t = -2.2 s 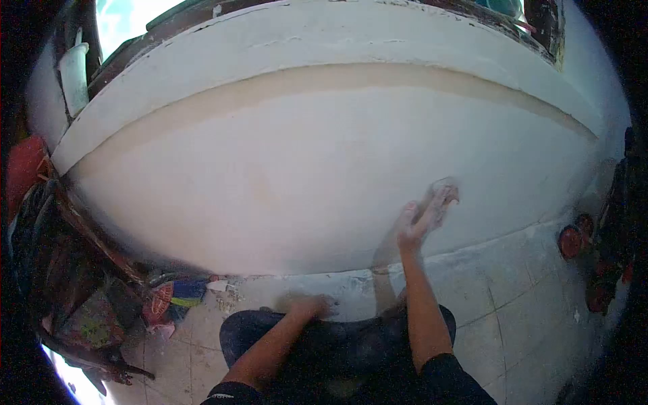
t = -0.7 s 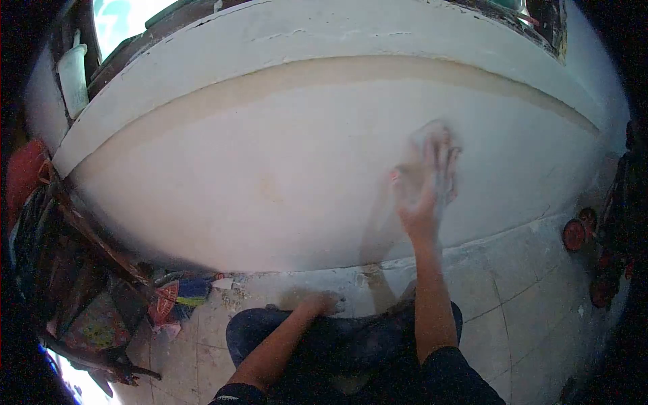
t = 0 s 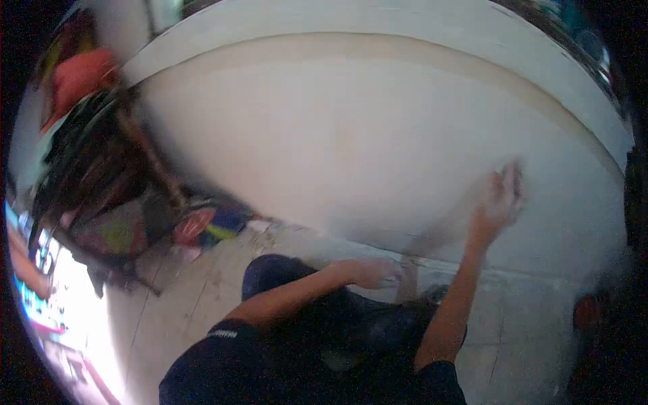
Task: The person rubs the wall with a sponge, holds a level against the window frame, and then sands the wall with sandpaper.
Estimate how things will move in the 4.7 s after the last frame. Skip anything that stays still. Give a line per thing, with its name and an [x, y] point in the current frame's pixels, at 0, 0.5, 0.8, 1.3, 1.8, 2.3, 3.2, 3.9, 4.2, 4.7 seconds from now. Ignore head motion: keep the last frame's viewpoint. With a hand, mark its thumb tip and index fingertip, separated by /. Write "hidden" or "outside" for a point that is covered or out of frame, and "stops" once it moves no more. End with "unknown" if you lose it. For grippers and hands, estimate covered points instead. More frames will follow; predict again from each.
folded reddish-brown sandpaper: [508, 178] [489, 186] [497, 192] [512, 169] [479, 170] [501, 175] [508, 178] [387, 229] stops
left hand: [396, 285]/[403, 279] [555, 325]/[557, 313] [550, 333]/[551, 320] [443, 301]/[443, 295] [382, 270]/[387, 249] [385, 273]/[374, 262] [379, 276]/[369, 268] [385, 225]/[387, 224] [379, 222]/[379, 221] [381, 224]/[380, 222]
right hand: [494, 176]/[509, 161] [493, 169]/[505, 158] [494, 176]/[509, 162] [502, 177]/[522, 159] [473, 173]/[481, 151] [490, 174]/[500, 152] [517, 174]/[512, 164] [398, 236]/[407, 228] [390, 240]/[404, 222] [392, 241]/[408, 222]

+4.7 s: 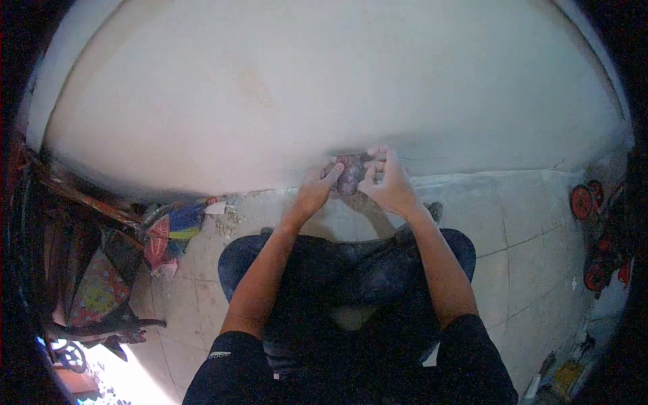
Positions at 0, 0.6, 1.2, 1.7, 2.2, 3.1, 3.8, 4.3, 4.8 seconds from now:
folded reddish-brown sandpaper: [349, 173] [345, 175] [346, 172] [342, 172] [349, 175] [327, 168] stops
left hand: [341, 163]/[340, 160] [334, 161]/[334, 160] [335, 161]/[344, 158] [336, 168]/[336, 164] [349, 168]/[352, 163] [327, 155]/[335, 158] [326, 152]/[331, 159] [331, 163]/[330, 167] [327, 158]/[331, 159]
right hand: [361, 180]/[373, 150] [361, 197]/[365, 159] [344, 186]/[357, 164] [351, 176]/[361, 167] [342, 177]/[350, 165] [334, 169]/[339, 171] [340, 165]/[335, 166] [335, 176]/[337, 173] [340, 173]/[332, 171]

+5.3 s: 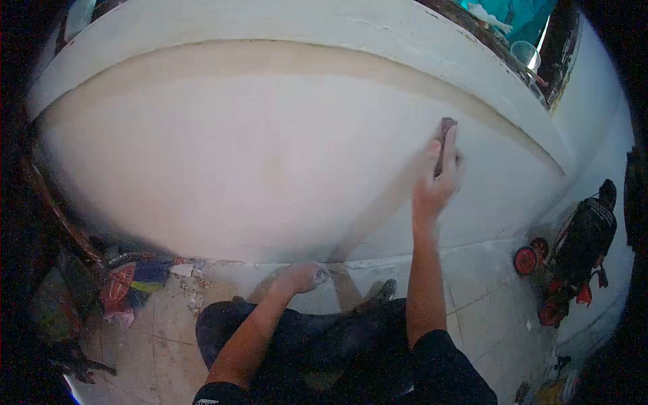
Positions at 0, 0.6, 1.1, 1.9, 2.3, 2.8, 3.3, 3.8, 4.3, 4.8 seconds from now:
folded reddish-brown sandpaper: [444, 144] [355, 185] [330, 216] [308, 235] [314, 238] [371, 185] [379, 188] [395, 181] [357, 194] [374, 184]
left hand: [324, 276]/[321, 271] [323, 276]/[318, 271] [317, 234]/[331, 239] [301, 232]/[299, 228] [306, 240]/[307, 229] [326, 274]/[325, 262] [317, 285]/[312, 277] [315, 292]/[311, 282] [318, 293]/[314, 283] [309, 293]/[308, 276]
right hand: [434, 148]/[450, 129] [367, 194]/[372, 171] [336, 221]/[330, 196] [314, 234]/[320, 241] [323, 220]/[318, 233] [367, 179]/[360, 191] [378, 180]/[367, 191] [397, 172]/[385, 174] [352, 189]/[345, 197] [373, 177]/[367, 181]

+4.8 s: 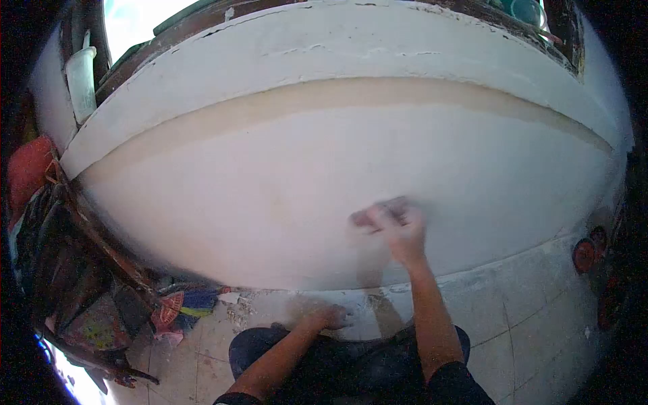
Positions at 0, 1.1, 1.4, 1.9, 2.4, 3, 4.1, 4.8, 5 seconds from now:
folded reddish-brown sandpaper: [380, 213] [362, 224] [402, 205] [362, 224] [379, 216] [383, 216] [417, 200] [431, 198] [367, 219]
left hand: [351, 318]/[350, 302] [352, 323]/[349, 314] [351, 318]/[349, 310] [351, 323]/[352, 313] [350, 318]/[349, 302] [351, 322]/[349, 309] [345, 318]/[344, 311] [344, 318]/[346, 302] [345, 324]/[343, 315]
right hand: [376, 206]/[372, 210] [369, 215]/[366, 215] [401, 196]/[393, 194] [369, 212]/[363, 216] [378, 206]/[371, 209] [390, 201]/[382, 204] [433, 186]/[423, 184] [428, 184]/[420, 185] [377, 206]/[371, 206]

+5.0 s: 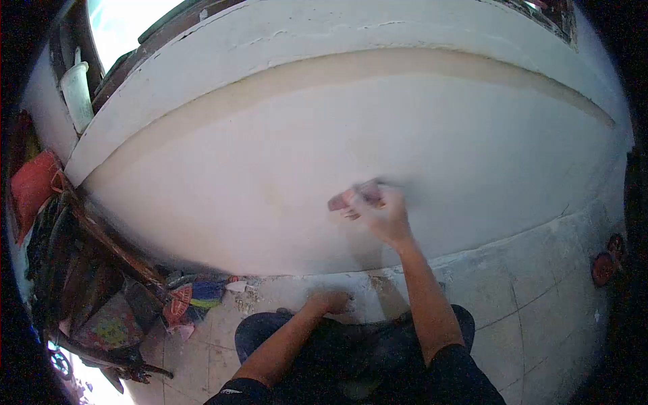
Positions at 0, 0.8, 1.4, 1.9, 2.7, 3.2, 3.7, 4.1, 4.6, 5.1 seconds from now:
folded reddish-brown sandpaper: [355, 196] [372, 191] [343, 205] [375, 190] [369, 191] [476, 170] [356, 199] [453, 174] [400, 183] [363, 199]
right hand: [364, 182]/[359, 183] [374, 180]/[371, 185] [337, 196]/[331, 201] [372, 178]/[371, 184] [364, 183]/[362, 187] [481, 154]/[475, 156] [355, 190]/[351, 194] [463, 156]/[451, 159] [405, 174]/[390, 173] [364, 189]/[356, 193]

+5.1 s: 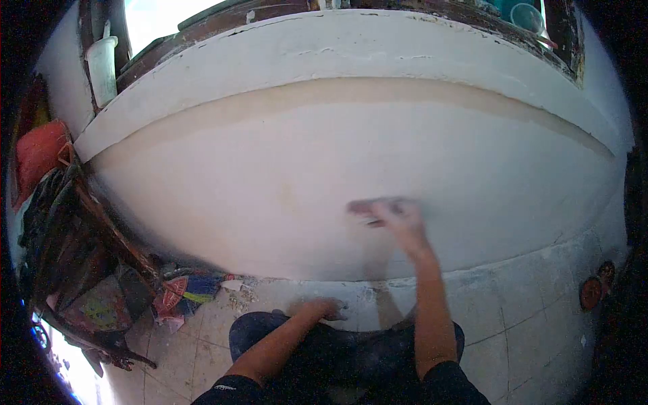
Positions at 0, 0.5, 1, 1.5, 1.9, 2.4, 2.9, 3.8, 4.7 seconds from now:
folded reddish-brown sandpaper: [375, 210] [471, 197] [357, 219] [437, 197] [383, 212] [427, 204] [471, 193] [417, 194] [351, 219]
left hand: [348, 316]/[346, 304] [348, 317]/[346, 304] [344, 317]/[341, 305] [347, 317]/[345, 304] [366, 334]/[378, 326] outside outside [350, 316]/[344, 308] [347, 312]/[344, 303]
right hand: [377, 200]/[368, 204] [482, 185]/[473, 182] [356, 212]/[353, 213] [449, 185]/[440, 184] [387, 199]/[383, 206] [433, 192]/[427, 192] [484, 184]/[476, 182] [421, 184]/[416, 188] [359, 207]/[357, 210]

